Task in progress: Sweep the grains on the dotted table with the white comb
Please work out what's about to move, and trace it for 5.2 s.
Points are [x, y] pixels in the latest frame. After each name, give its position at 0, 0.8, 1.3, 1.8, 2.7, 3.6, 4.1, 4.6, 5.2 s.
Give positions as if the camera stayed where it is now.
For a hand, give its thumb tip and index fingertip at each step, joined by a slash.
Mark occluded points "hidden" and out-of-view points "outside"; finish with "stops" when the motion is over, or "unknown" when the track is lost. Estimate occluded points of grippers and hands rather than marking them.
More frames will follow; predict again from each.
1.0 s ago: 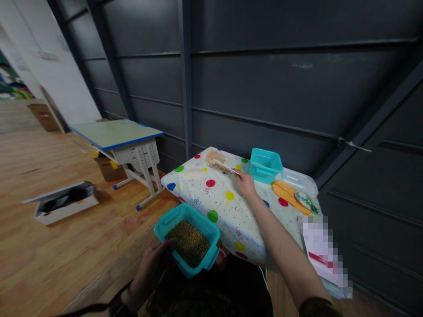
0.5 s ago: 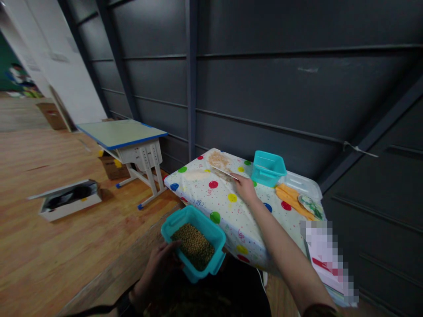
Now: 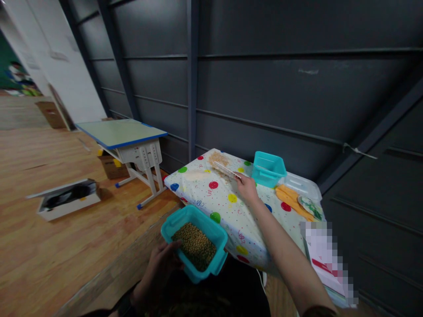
teal container of beans: [195, 242] [190, 237] [180, 227] [171, 218] [170, 220] [171, 221] [172, 231] [184, 241] [183, 238]
white slotted plastic comb: [227, 171] [225, 172] [199, 172] [193, 175] [197, 183] [204, 175] [238, 171] [232, 177] [235, 179]
left hand: [184, 240]/[178, 249] [178, 233]/[171, 244] unknown
right hand: [236, 178]/[230, 173] [235, 179]/[230, 174] [210, 175]/[206, 178] [203, 177]/[199, 180] [206, 187]/[203, 190] [211, 176]/[215, 181] [243, 173]/[244, 180] [238, 178]/[239, 185] [242, 178]/[240, 181]

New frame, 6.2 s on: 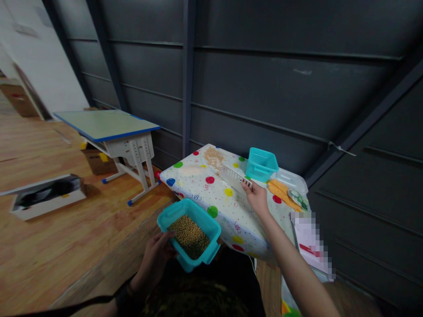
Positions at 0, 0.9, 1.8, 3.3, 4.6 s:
teal container of beans: [189, 232] [192, 232] [198, 234] [193, 226] [191, 226]
white slotted plastic comb: [235, 180] [238, 182] [247, 201] [215, 211] [225, 173]
left hand: [177, 230]/[173, 239] [181, 229]/[177, 238] [191, 232]/[187, 238] [185, 224]/[181, 229] [183, 223]/[179, 231]
right hand: [243, 181]/[243, 189] [246, 186]/[244, 186] [253, 210]/[251, 206] [226, 221]/[217, 216] [233, 175]/[233, 183]

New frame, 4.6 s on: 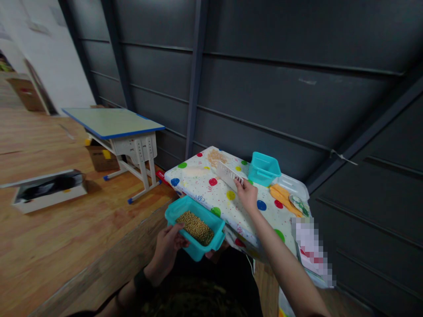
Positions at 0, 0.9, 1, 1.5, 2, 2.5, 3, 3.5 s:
right hand: [237, 177]/[236, 186] [237, 177]/[242, 188] [236, 175]/[240, 186] [233, 173]/[238, 183] [240, 174]/[242, 183] [242, 176]/[241, 180] [239, 175]/[239, 177] [238, 176]/[238, 178]

